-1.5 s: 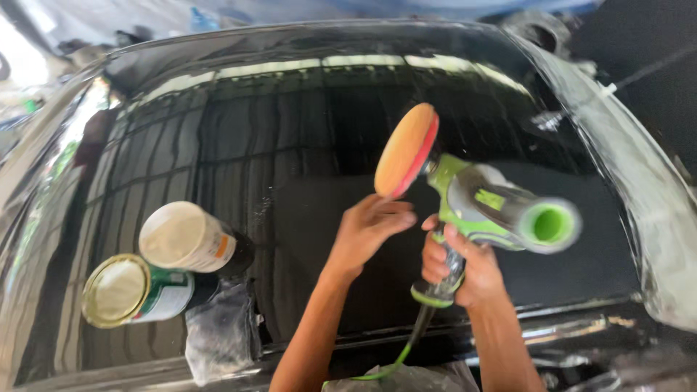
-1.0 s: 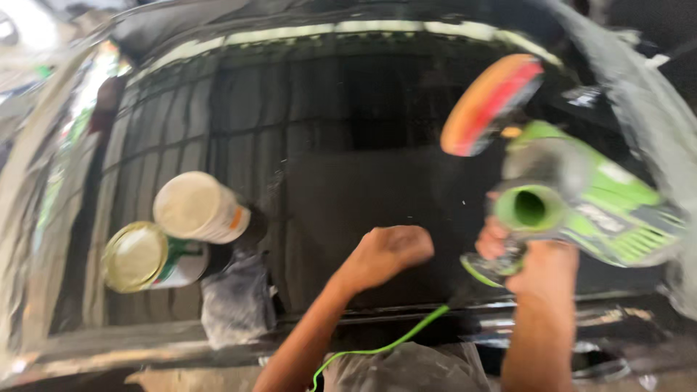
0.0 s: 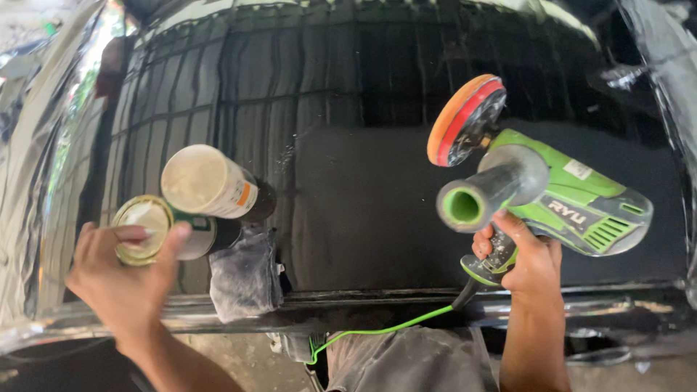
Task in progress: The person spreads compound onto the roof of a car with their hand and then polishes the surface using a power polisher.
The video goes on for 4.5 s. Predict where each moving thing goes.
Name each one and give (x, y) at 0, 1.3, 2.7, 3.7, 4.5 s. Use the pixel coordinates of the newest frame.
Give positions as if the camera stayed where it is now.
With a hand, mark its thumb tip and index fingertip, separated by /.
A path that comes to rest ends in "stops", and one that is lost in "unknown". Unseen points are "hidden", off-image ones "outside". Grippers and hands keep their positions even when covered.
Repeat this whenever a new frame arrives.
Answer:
green power polisher with orange pad: (531, 191) (665, 210) (649, 242) (666, 258) (693, 278)
left hand: (187, 226)/(141, 240) (436, 250)/(409, 190) (374, 187)/(346, 176) (512, 173)/(489, 128) (485, 225)/(495, 183)
right hand: (499, 212)/(499, 204) (618, 217)/(592, 208) (618, 249)/(589, 238) (637, 264)/(603, 253) (665, 283)/(624, 272)

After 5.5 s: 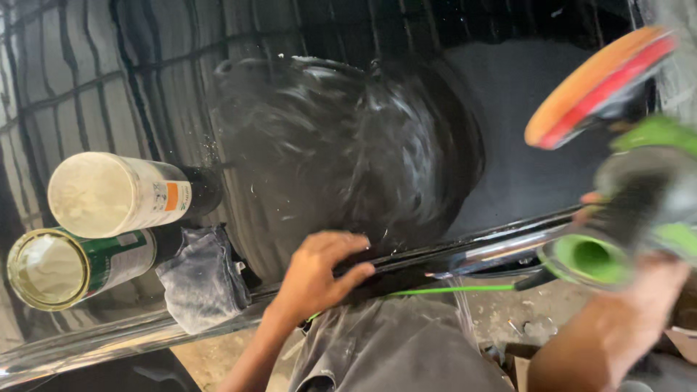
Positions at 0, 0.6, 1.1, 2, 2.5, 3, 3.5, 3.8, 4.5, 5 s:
green power polisher with orange pad: (648, 180) (639, 235) (436, 274) (355, 295) (392, 310) (304, 340) (225, 367) (221, 363) (386, 329) (289, 353)
left hand: (370, 271)/(365, 242) (330, 262)/(338, 222) (376, 320)/(373, 269) (299, 348)/(305, 306) (329, 363)/(332, 316) outside/(255, 362) outside outside (310, 386)/(319, 337) outside/(240, 368)
right hand: (583, 217)/(563, 202) (523, 267)/(530, 248) (430, 301)/(435, 278) (355, 334)/(356, 303) (389, 337)/(394, 318) (318, 385)/(305, 367) outside/(252, 384) outside/(251, 373) (398, 355)/(409, 342) outside/(287, 379)

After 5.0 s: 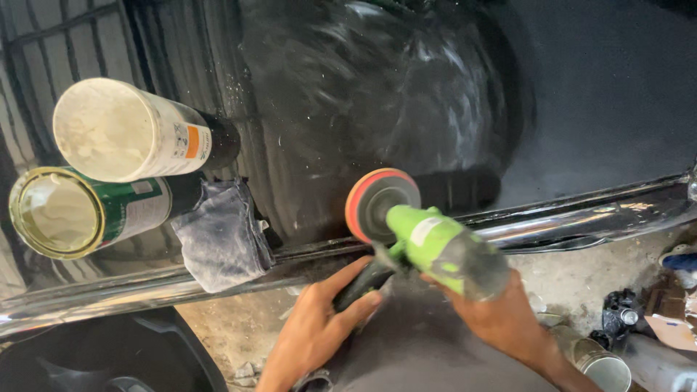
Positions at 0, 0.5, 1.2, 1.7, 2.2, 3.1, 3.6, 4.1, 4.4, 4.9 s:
green power polisher with orange pad: (431, 242) (340, 265) (545, 202) (400, 229) (340, 201) outside outside outside outside outside
left hand: (375, 298)/(364, 259) (298, 330)/(294, 293) (485, 229)/(465, 197) (351, 278)/(318, 278) (312, 263)/(295, 269) (300, 21)/(284, 72) outside outside outside (310, 77)/(297, 118)
right hand: (436, 288)/(430, 266) (385, 310)/(381, 262) (550, 250)/(543, 255) (430, 278)/(437, 262) (375, 233)/(387, 206) outside outside outside outside (354, 7)/outside

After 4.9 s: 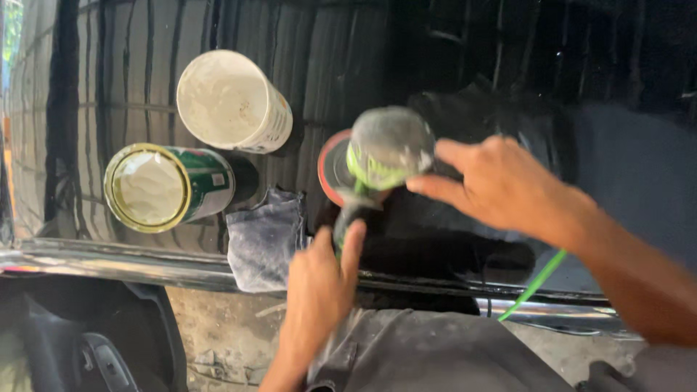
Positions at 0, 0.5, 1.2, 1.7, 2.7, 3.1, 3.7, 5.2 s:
green power polisher with orange pad: (381, 158) (392, 127) (612, 42) (635, 50) (640, 23) (667, 38) outside (321, 204)
left hand: (360, 227)/(338, 251) (365, 200)/(340, 222) (549, 76)/(486, 79) (566, 86)/(504, 83) (581, 51)/(520, 50) (601, 69)/(538, 72) (432, 41)/(380, 65) (297, 268)/(277, 294)
right hand: (416, 187)/(446, 170) (429, 160)/(453, 147) (631, 72)/(622, 105) (640, 87)/(633, 114) (659, 52)/(648, 90) (680, 72)/(666, 102) (504, 15)/(525, 39) (348, 246)/(383, 223)

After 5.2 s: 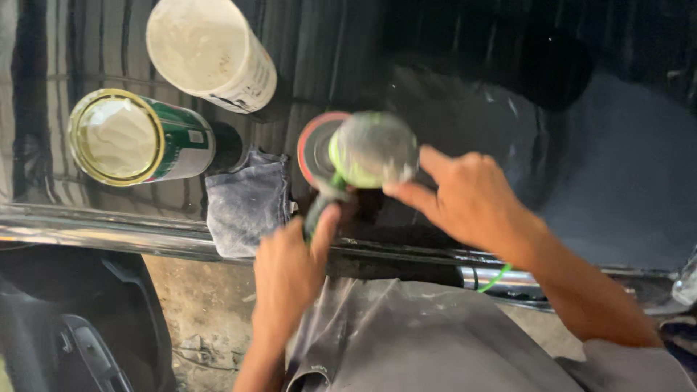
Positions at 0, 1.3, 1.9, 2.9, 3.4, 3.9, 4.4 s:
green power polisher with orange pad: (363, 152) (665, 107) (433, 77) (633, 153) (531, 137) (368, 174) (555, 185)
left hand: (335, 214)/(307, 244) (613, 124)/(551, 124) (385, 126)/(340, 155) (582, 171)/(517, 173) (473, 170)/(417, 187) (325, 221)/(289, 248) (499, 205)/(441, 211)
right hand: (392, 191)/(422, 174) (667, 137)/(650, 164) (445, 117)/(467, 109) (659, 211)/(649, 201) (560, 195)/(564, 177) (419, 223)/(426, 196) (577, 244)/(571, 228)

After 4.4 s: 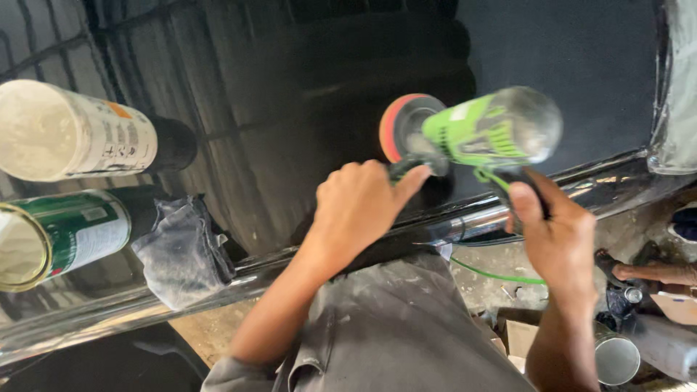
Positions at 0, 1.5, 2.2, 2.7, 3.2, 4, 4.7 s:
green power polisher with orange pad: (477, 131) (394, 237) (266, 278) (474, 220) (527, 120) outside (516, 176)
left hand: (426, 172)/(376, 195) (349, 292)/(315, 309) (248, 331)/(233, 353) (422, 266)/(380, 281) (481, 168)/(436, 194) outside/(442, 21) (477, 234)/(439, 231)
right hand: (516, 185)/(512, 167) (449, 288)/(455, 265) (318, 319)/(322, 276) (519, 271)/(523, 264) (577, 164)/(577, 162) outside (578, 222)/(581, 217)

